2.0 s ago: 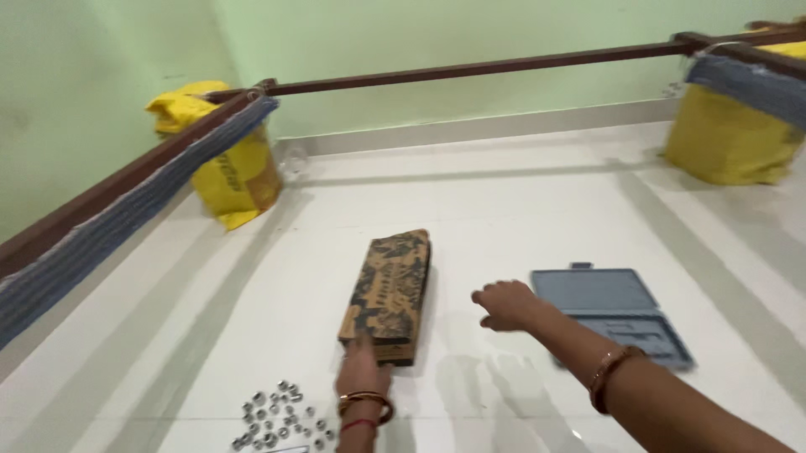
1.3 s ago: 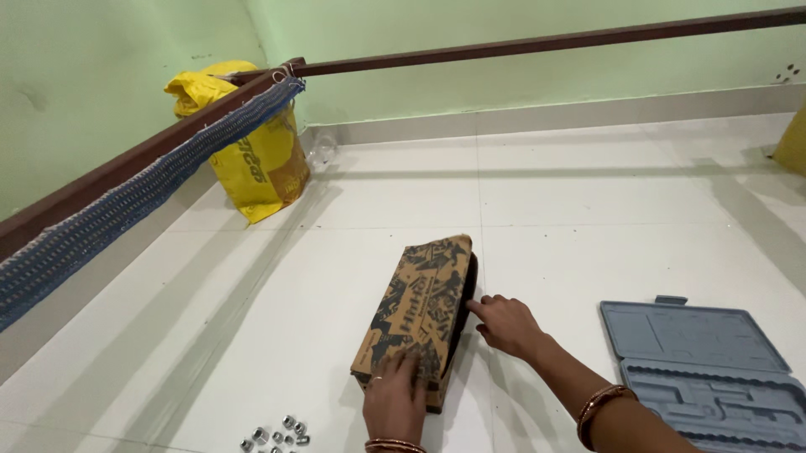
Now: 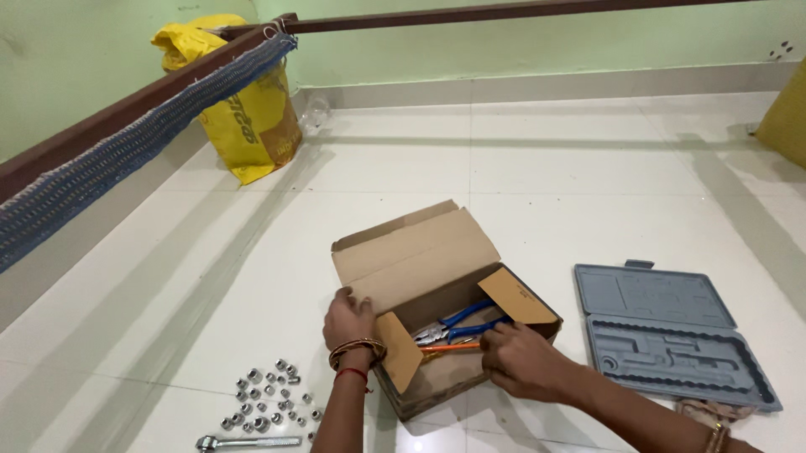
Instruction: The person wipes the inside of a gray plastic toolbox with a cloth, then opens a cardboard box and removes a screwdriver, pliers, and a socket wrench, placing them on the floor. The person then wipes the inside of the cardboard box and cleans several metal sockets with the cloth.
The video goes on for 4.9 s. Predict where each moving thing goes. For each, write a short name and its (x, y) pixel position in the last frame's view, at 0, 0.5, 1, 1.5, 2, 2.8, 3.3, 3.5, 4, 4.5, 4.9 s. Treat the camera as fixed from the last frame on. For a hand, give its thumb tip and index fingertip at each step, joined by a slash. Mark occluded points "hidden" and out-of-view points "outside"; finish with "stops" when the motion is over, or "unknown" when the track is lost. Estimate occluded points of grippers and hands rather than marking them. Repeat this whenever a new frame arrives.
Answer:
cardboard box: (451, 325) (444, 321) (439, 317) (445, 307) (446, 294) stops
green-handled screwdriver with orange shaft: (443, 349) (443, 349) (443, 349) (443, 349) (443, 349) (443, 349) (433, 318) (429, 320) (432, 297) (336, 370) (231, 438)
left hand: (369, 299)/(350, 289) (419, 357)/(388, 305) (347, 362)/(340, 352) (371, 351)/(365, 335) (377, 340)/(365, 324) (396, 302)/(388, 291) (412, 311)/(410, 305) (409, 308)/(404, 303) (390, 309)/(384, 302) (367, 333)/(374, 334) (279, 393)/(288, 396)
right hand: (494, 372)/(496, 373) (522, 342)/(520, 331) (543, 327)/(547, 286) (546, 326)/(535, 303) (542, 319)/(546, 284) (491, 308)/(488, 293) (485, 338)/(480, 328) (489, 336)/(483, 328) (492, 295)/(490, 292) (402, 364)/(400, 363) (301, 442)/(309, 438)

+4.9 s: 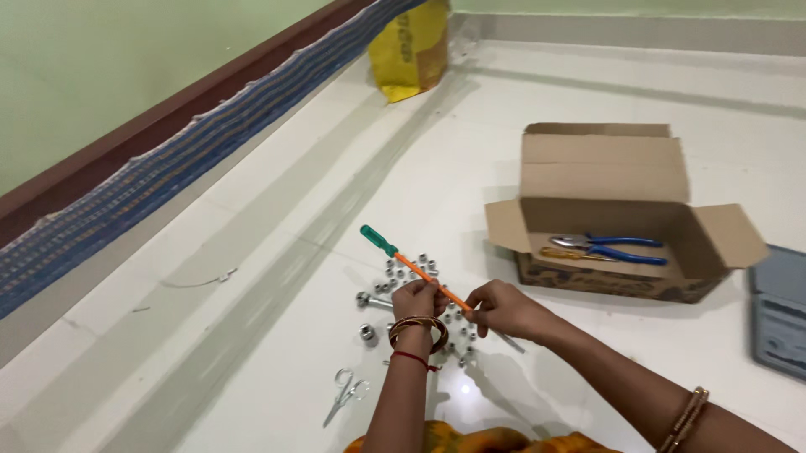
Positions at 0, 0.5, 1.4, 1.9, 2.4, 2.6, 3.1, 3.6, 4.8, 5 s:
green-handled screwdriver with orange shaft: (435, 284) (336, 309) (332, 319) (343, 297) stops
small yellow screwdriver: (573, 254) (573, 254) (573, 254) (573, 254) (573, 254) (573, 254) (583, 263) (583, 270) (413, 271) (371, 288)
left hand: (435, 280)/(440, 286) (345, 315)/(338, 308) (342, 334)/(327, 327) (429, 255)/(418, 247) (561, 239)/(562, 237) (554, 247)/(555, 246) (558, 267)/(562, 259) (557, 272)/(561, 259) (421, 287)/(422, 289) (379, 302)/(382, 306)
right hand: (465, 316)/(467, 317) (346, 343)/(349, 333) (355, 345)/(346, 330) (479, 285)/(476, 277) (640, 262)/(635, 252) (639, 278)/(629, 268) (610, 298)/(594, 266) (607, 295)/(607, 290) (429, 309)/(441, 316) (386, 327)/(395, 327)

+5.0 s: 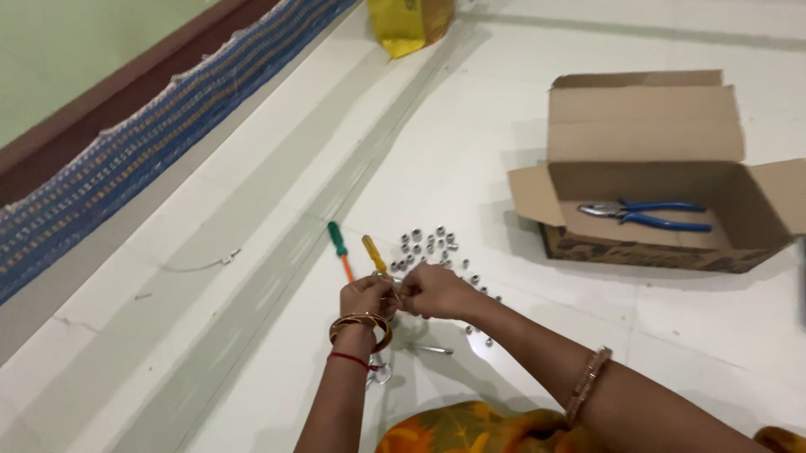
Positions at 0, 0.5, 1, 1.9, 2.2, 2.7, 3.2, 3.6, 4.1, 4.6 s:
small yellow screwdriver: (380, 266) (339, 309) (336, 312) (342, 302) stops
blue-handled pliers: (642, 214) (642, 214) (642, 214) (642, 214) (642, 214) (641, 224) (665, 216) (648, 216) (678, 176) (464, 234)
left hand: (389, 279)/(392, 283) (346, 323)/(340, 326) (347, 327)/(332, 334) (578, 226)/(571, 208) (635, 225)/(628, 207) (628, 232)/(625, 217) (670, 195)/(663, 187) (640, 182)/(636, 180) (561, 216)/(574, 213) (478, 262)/(473, 247)
right hand: (399, 308)/(408, 308) (383, 307)/(387, 304) (382, 308)/(384, 306) (710, 236)/(696, 221) (738, 230)/(724, 217) (674, 242)/(668, 234) (682, 235)/(673, 228) (712, 230)/(701, 212) (789, 197)/(771, 181) (544, 260)/(540, 253)

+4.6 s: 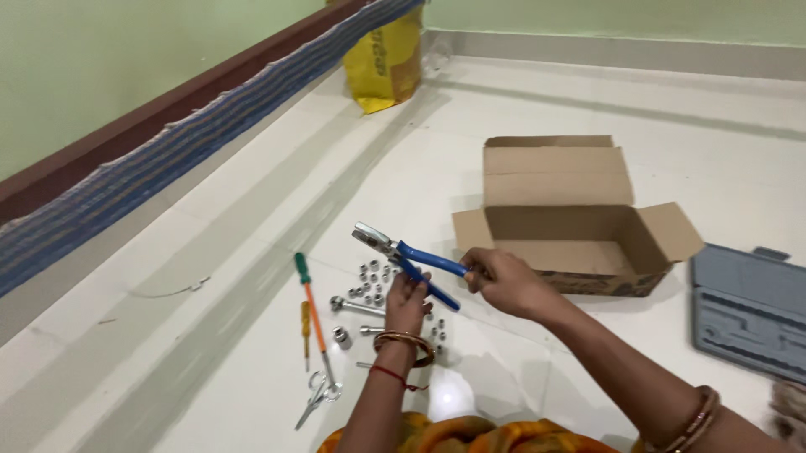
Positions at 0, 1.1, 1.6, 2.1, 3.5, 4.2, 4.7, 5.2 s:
cardboard box: (567, 229) (567, 229) (567, 229) (567, 229) (567, 229) (567, 229) (567, 229) (544, 239)
blue-handled pliers: (409, 259) (290, 353) (288, 361) (274, 348) hidden hidden hidden hidden
beige patterned cloth: (792, 410) hidden hidden hidden (767, 414) (647, 337) (616, 282) (617, 250)
left hand: (424, 285)/(421, 272) (279, 375)/(277, 374) (283, 373)/(278, 370) (313, 315)/(302, 309) (696, 347)/(690, 341) (653, 329)/(645, 307) (545, 266)/(531, 253) (489, 267)/(467, 243)
right hand: (466, 277)/(465, 272) (327, 370)/(316, 351) (325, 380)/(305, 365) (388, 320)/(365, 313) (805, 448)/(773, 432) (685, 342)/(661, 300) (636, 281)/(629, 258) (636, 242)/(632, 232)

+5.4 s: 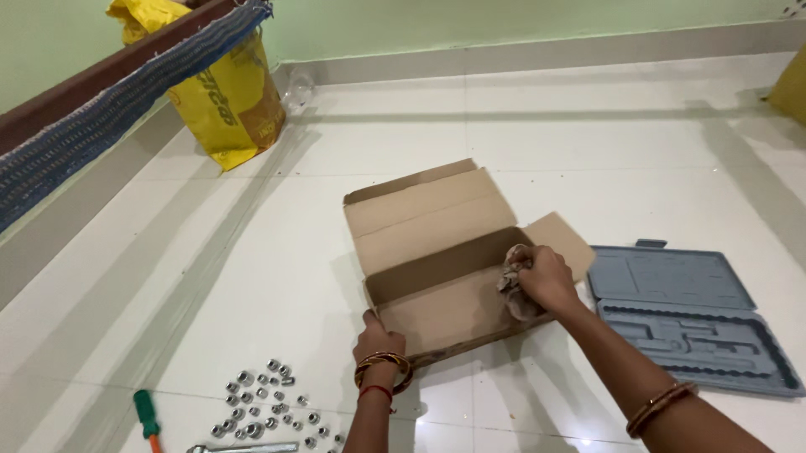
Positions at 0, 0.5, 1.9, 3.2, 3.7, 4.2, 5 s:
beige patterned cloth: (516, 279) (434, 325) (503, 329) (512, 305) (410, 296) (505, 261) (420, 339)
left hand: (391, 337)/(372, 318) (387, 341)/(371, 316) (382, 344)/(363, 316) (386, 338)/(369, 315) (385, 336)/(369, 314) (385, 334)/(359, 314) (381, 311)/(365, 318)
right hand: (521, 272)/(514, 262) (437, 341)/(423, 317) (504, 327)/(502, 321) (507, 300)/(513, 288) (404, 344)/(384, 325) (505, 296)/(504, 284) (411, 330)/(400, 332)

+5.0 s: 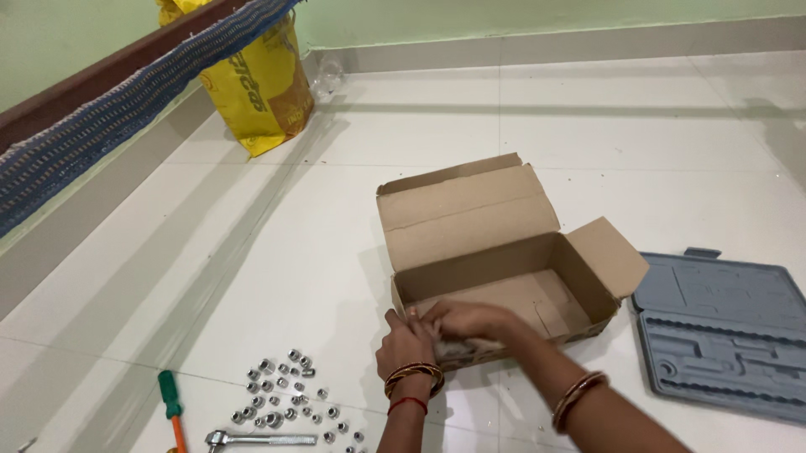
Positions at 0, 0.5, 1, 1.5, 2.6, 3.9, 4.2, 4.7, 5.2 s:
beige patterned cloth: (448, 340) (527, 293) (460, 317) (534, 285) (533, 283) (524, 284) (519, 302) (462, 346) (510, 288)
left hand: (411, 310)/(393, 316) (402, 305)/(381, 311) (416, 309)/(398, 301) (417, 318)/(407, 297) (418, 314)/(407, 292) (423, 320)/(408, 294) (423, 319)/(409, 293) (419, 317)/(409, 290) (419, 320)/(405, 278)
right hand: (440, 330)/(427, 331) (522, 265)/(524, 248) (437, 356)/(425, 329) (542, 292)/(545, 285) (518, 271)/(524, 259) (538, 292)/(531, 281) (520, 298)/(523, 290) (478, 350)/(460, 347) (519, 292)/(521, 277)

